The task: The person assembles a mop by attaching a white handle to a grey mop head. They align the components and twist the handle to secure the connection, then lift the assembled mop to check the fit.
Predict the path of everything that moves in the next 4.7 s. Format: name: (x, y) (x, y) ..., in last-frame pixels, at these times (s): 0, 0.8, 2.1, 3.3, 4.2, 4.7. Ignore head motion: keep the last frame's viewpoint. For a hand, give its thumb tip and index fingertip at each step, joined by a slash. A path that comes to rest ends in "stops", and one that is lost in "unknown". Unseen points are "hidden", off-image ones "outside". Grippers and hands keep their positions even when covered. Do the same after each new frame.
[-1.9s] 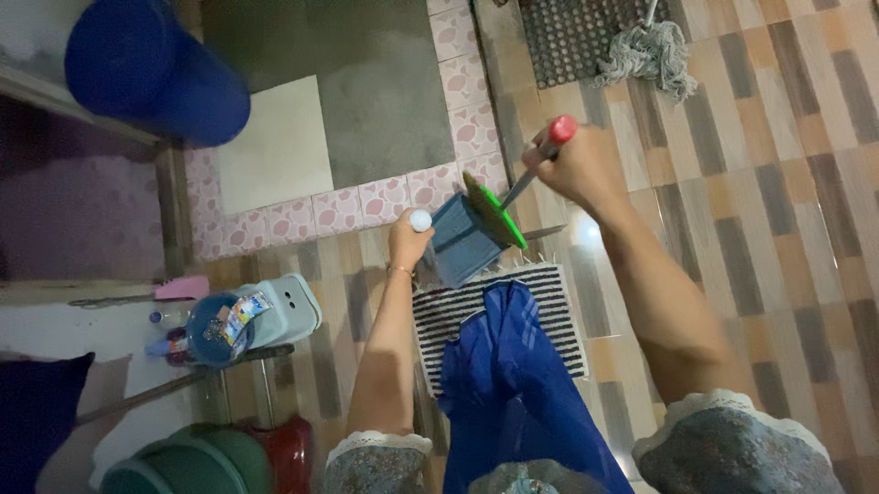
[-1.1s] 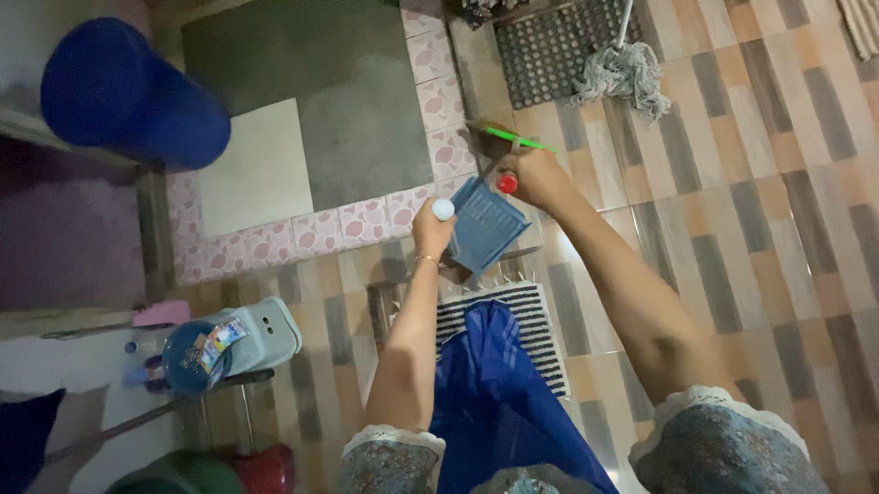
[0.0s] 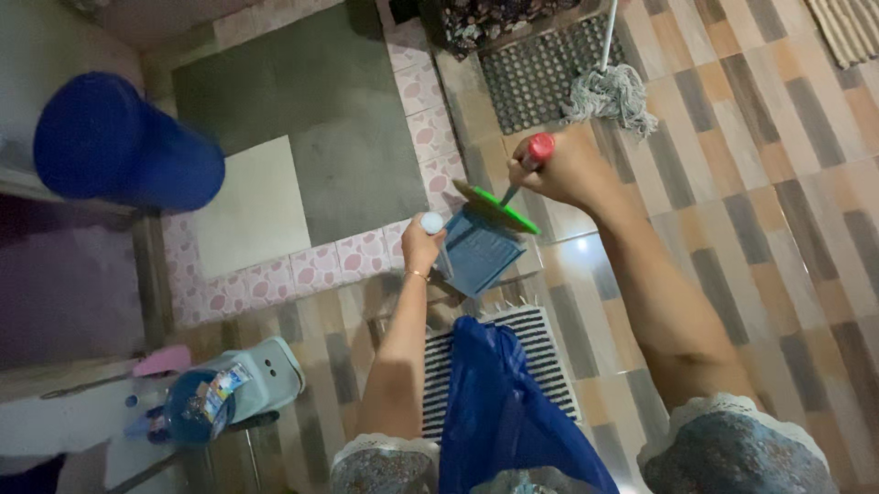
green broom with red-capped handle: (515, 188) (500, 117) (478, 91) (479, 95) (558, 44) outside
blue long-handled dustpan: (472, 250) (484, 198) (475, 164) (479, 159) (476, 152) (505, 106)
left hand: (444, 232)/(430, 220) (464, 190)/(449, 177) (455, 169)/(442, 159) (468, 145)/(453, 126) (467, 111)/(448, 95) (484, 71)/(474, 45)
right hand: (516, 166)/(521, 165) (512, 161)/(504, 145) (489, 115)/(486, 103) (484, 102)/(485, 98) outside outside

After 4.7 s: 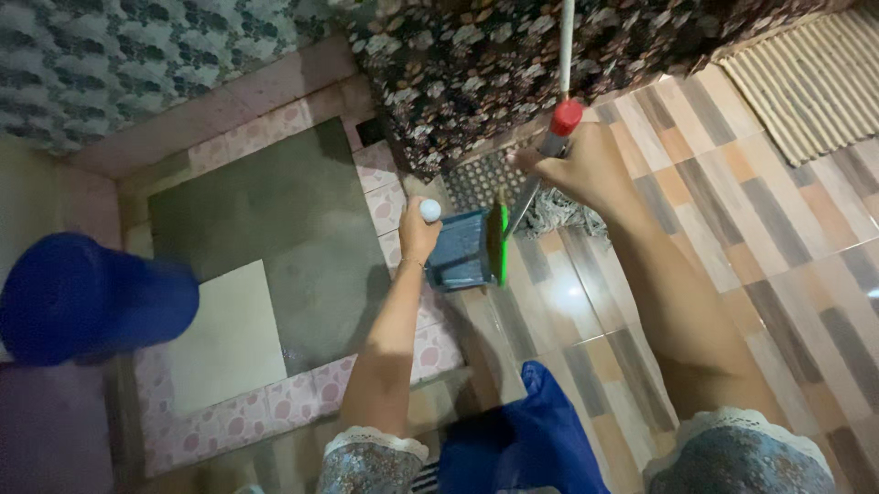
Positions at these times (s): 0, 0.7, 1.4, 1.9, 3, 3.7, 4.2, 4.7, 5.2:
green broom with red-capped handle: (526, 196) (536, 174) (532, 163) (528, 149) (491, 120) (466, 100) (450, 91) (444, 94) (443, 102)
blue long-handled dustpan: (459, 248) (476, 208) (486, 191) (492, 178) (487, 175) (477, 174) (473, 163) stops
left hand: (437, 221)/(426, 203) (451, 190)/(452, 173) (457, 173)/(468, 159) (471, 160)/(479, 147) (477, 141)/(482, 119) (460, 152)/(451, 120) (457, 155)/(440, 122) (453, 167)/(434, 143) (450, 172)/(433, 148)
right hand: (520, 161)/(527, 152) (521, 147)/(528, 139) (515, 141)/(527, 127) (509, 133)/(513, 121) (475, 99)/(484, 87) (447, 69)/(456, 57) (430, 53)/(439, 39) (429, 58)/(440, 37) (421, 66)/(434, 48)

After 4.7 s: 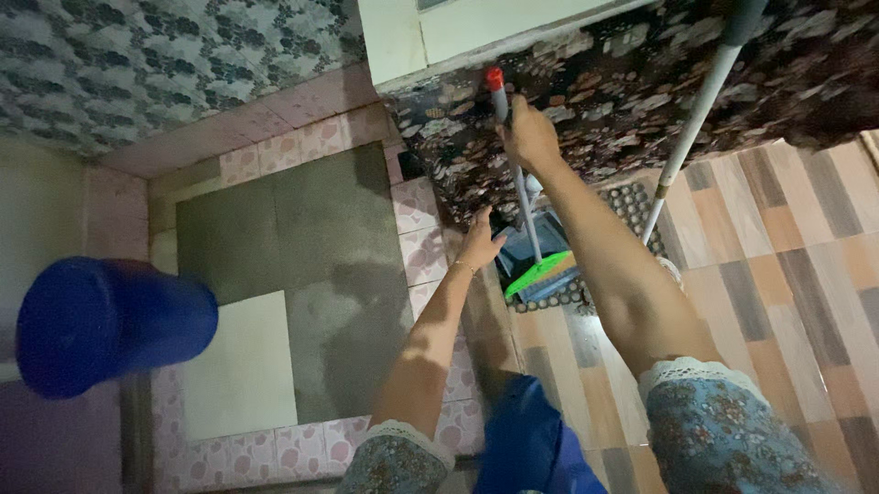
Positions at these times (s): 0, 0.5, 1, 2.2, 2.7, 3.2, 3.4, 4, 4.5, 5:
green broom with red-capped handle: (521, 189) (517, 195) (492, 187) stops
grey string mop with white handle: (687, 134) (687, 134) (687, 134) (656, 152) (611, 92) (621, 249) (624, 261) (613, 291) (601, 300) (580, 306)
left hand: (505, 236)/(487, 205) (501, 243)/(485, 212) (518, 237)/(503, 207) (571, 213)/(561, 176) (578, 220)/(570, 183) (599, 229)/(583, 195) (598, 259)/(575, 220) (579, 292)/(581, 274) (560, 298)/(566, 284) (585, 329)/(581, 304)
right hand: (501, 130)/(518, 109) (490, 137)/(508, 118) (597, 91)/(617, 77) (666, 36)/outside (594, 108)/(625, 76) (569, 205)/(593, 176) (574, 231)/(597, 204) (560, 299)/(582, 278) (557, 319)/(575, 297) (607, 286)/(611, 287)

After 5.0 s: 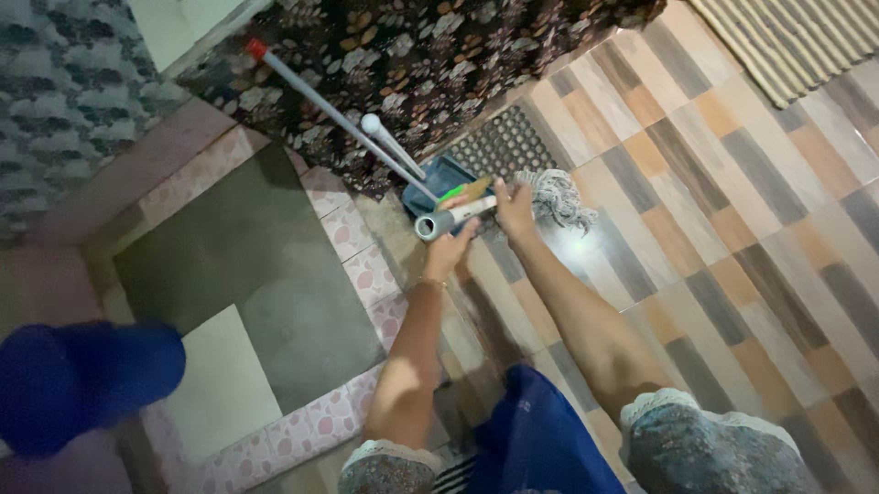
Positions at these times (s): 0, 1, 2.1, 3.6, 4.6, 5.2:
grey string mop with white handle: (478, 207) (494, 254) (449, 309) (350, 376) (332, 390) (311, 386)
left hand: (477, 220)/(464, 199) (476, 309)/(482, 287) (422, 461)/(418, 381) (350, 448)/(355, 430) (347, 488)/(329, 461) (306, 486)/(293, 462)
right hand: (500, 182)/(508, 183) (488, 243)/(487, 246) (441, 314)/(450, 297) (354, 397)/(367, 372) (345, 392)/(348, 392) (324, 385)/(329, 384)

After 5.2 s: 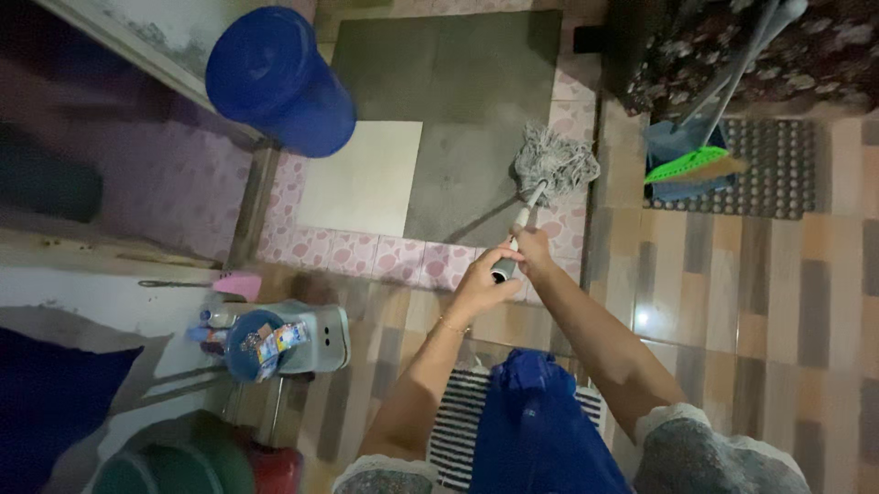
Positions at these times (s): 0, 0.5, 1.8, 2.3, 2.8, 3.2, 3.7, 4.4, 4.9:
grey string mop with white handle: (523, 217) (532, 185) (544, 227) (566, 225) (583, 182) (582, 137) (576, 119) (557, 139) (541, 175)
left hand: (518, 283)/(519, 258) (509, 226)/(512, 210) (543, 336)/(516, 292) (573, 343)/(554, 303) (589, 289)/(571, 257) (585, 236)/(560, 216) (584, 210)/(560, 183) (556, 218)/(552, 198) (523, 239)/(517, 227)
right hand: (513, 226)/(512, 230) (508, 194)/(507, 198) (530, 259)/(523, 264) (547, 272)/(548, 264) (566, 234)/(565, 230) (562, 204)/(571, 197) (558, 180)/(568, 174) (546, 212)/(540, 179) (519, 219)/(515, 208)

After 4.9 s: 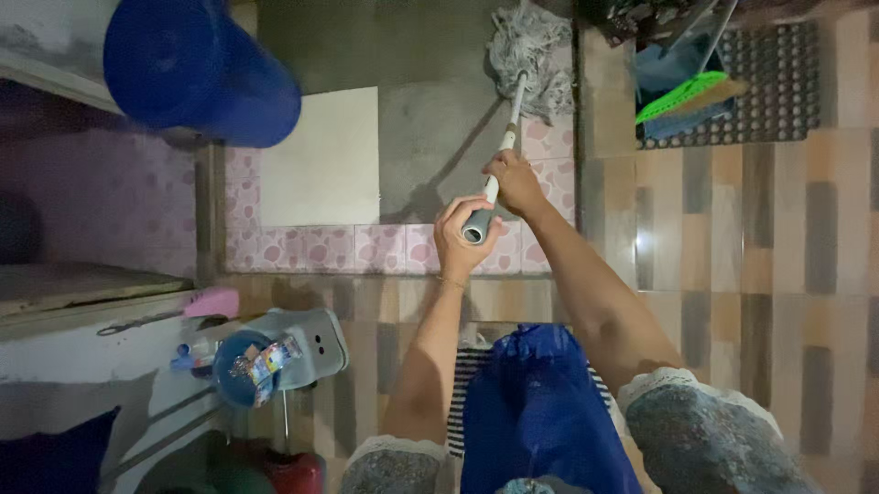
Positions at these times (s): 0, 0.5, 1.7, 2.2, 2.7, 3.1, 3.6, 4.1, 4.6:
grey string mop with white handle: (510, 134) (509, 183) (503, 208) (512, 209) (473, 218) (432, 225) (389, 233) (361, 249) (351, 249)
left hand: (497, 219)/(488, 207) (466, 250)/(461, 238) (488, 196)/(488, 194) (506, 190)/(494, 186) (440, 211)/(421, 211) (394, 228)/(376, 232) (354, 265)/(336, 266) (356, 290)/(335, 289) (348, 288)/(334, 288)
right hand: (492, 183)/(487, 172) (475, 220)/(477, 209) (498, 214)/(509, 203) (502, 219)/(514, 205) (474, 222)/(485, 217) (438, 228)/(449, 228) (382, 243)/(390, 232) (372, 251)/(376, 250) (358, 261)/(356, 255)

